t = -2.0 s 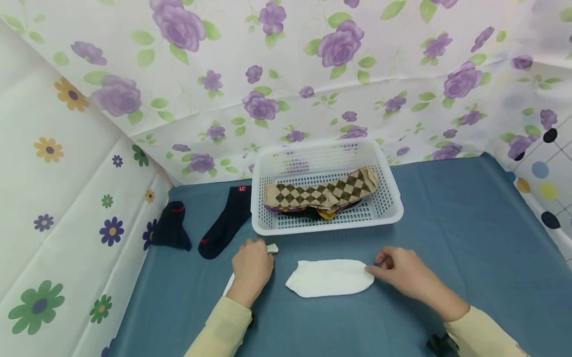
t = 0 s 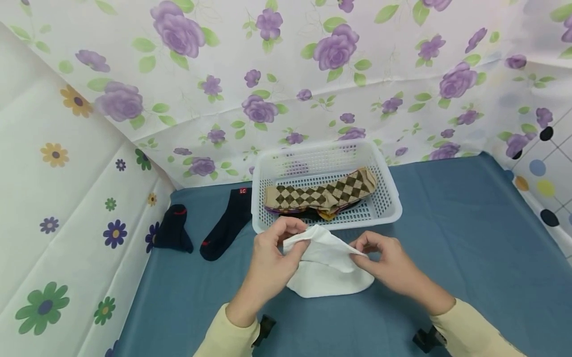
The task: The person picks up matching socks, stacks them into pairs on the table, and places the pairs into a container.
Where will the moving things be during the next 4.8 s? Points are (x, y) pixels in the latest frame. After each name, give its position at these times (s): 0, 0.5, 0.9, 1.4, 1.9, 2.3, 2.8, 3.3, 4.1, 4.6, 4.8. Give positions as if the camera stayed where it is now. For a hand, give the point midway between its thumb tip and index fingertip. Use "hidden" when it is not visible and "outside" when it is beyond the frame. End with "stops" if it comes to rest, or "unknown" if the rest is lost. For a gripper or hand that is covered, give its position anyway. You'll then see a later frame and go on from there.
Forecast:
white ankle sock: (324, 248) (326, 246) (329, 249) (330, 266) (331, 273) stops
left hand: (305, 233) (294, 235) (290, 239) (292, 260) (295, 269) (295, 267) (298, 266) (302, 277) (301, 261) (298, 273) (298, 272)
right hand: (349, 252) (355, 239) (357, 236) (355, 254) (353, 261) (356, 255) (354, 259) (352, 265) stops

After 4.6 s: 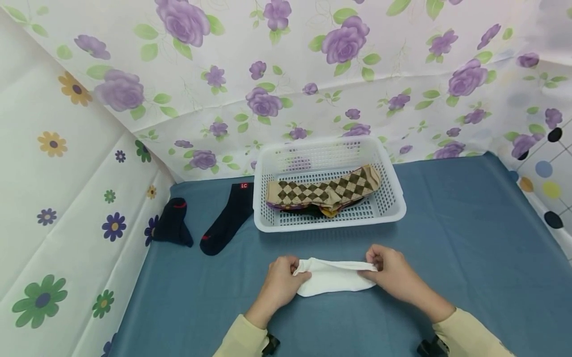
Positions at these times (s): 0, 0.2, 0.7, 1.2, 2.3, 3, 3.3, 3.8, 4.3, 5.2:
white ankle sock: (335, 276) (335, 274) (333, 262) (329, 194) (322, 189) stops
white ankle sock: (335, 280) (336, 278) (334, 267) (329, 199) hidden hidden hidden hidden hidden hidden
navy sock with red markings: (230, 219) (230, 219) (230, 219) (230, 219) (230, 219) (230, 219) (230, 219) (238, 203) (239, 209) (297, 264)
left hand: (300, 270) (300, 270) (297, 257) (290, 196) (288, 183) (260, 150) (232, 167) (229, 206) (230, 220) (298, 262)
right hand: (358, 265) (355, 265) (357, 252) (353, 187) (352, 185) (352, 181) (356, 197) (360, 228) (360, 253) (349, 264)

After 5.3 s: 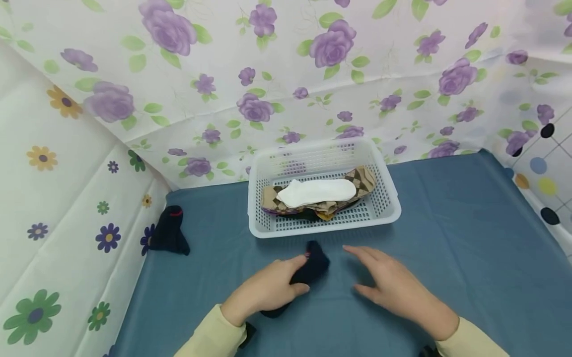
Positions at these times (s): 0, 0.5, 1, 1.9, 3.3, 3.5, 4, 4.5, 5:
navy sock with red markings: (307, 272) (325, 285) (333, 285) (341, 258) (317, 268) (318, 271) stops
left hand: (308, 272) (320, 292) (322, 286) (342, 255) (275, 254) (274, 260) (276, 268) stops
right hand: (343, 266) (343, 275) (345, 266) (328, 252) (356, 270) (356, 267) (362, 267) (365, 266) (364, 262)

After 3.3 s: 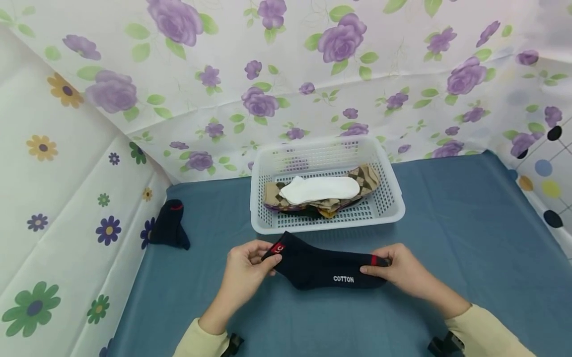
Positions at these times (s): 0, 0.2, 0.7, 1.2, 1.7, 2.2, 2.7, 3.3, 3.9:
navy sock with red markings: (324, 267) (322, 270) (325, 275) (326, 272) (321, 273) (318, 275) (315, 283) stops
navy sock with red markings: (169, 226) (169, 226) (169, 226) (169, 226) (169, 226) (169, 226) (169, 226) (167, 217) (178, 216)
left hand: (277, 251) (276, 257) (278, 265) (277, 264) (275, 262) (274, 263) (212, 218) (185, 211) (187, 230)

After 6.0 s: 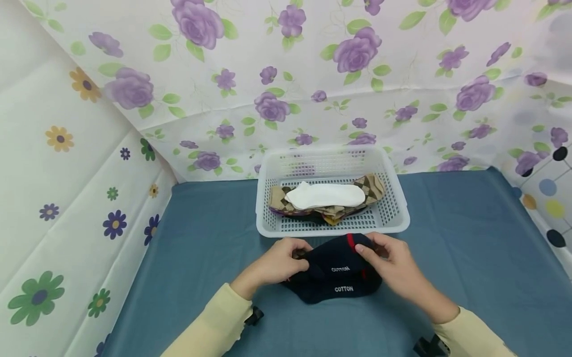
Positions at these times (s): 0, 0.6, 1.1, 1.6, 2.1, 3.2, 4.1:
navy sock with red markings: (333, 256) (337, 251) (336, 248) (333, 253) (332, 256) (328, 272) (327, 277)
left hand: (309, 256) (309, 253) (298, 259) (278, 253) (283, 246) (284, 260) (284, 265)
right hand: (351, 243) (362, 237) (370, 235) (374, 238) (377, 251) (363, 267) (364, 261)

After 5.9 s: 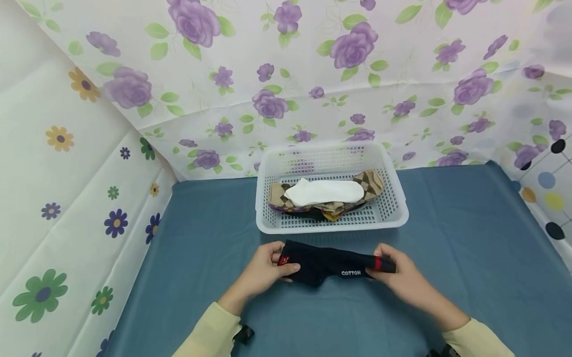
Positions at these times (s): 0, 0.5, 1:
navy sock with red markings: (329, 266) (328, 256) (328, 207)
navy sock with red markings: (329, 262) (328, 252) (328, 202)
left hand: (293, 258) (289, 250) (284, 201)
right hand: (365, 266) (361, 249) (365, 197)

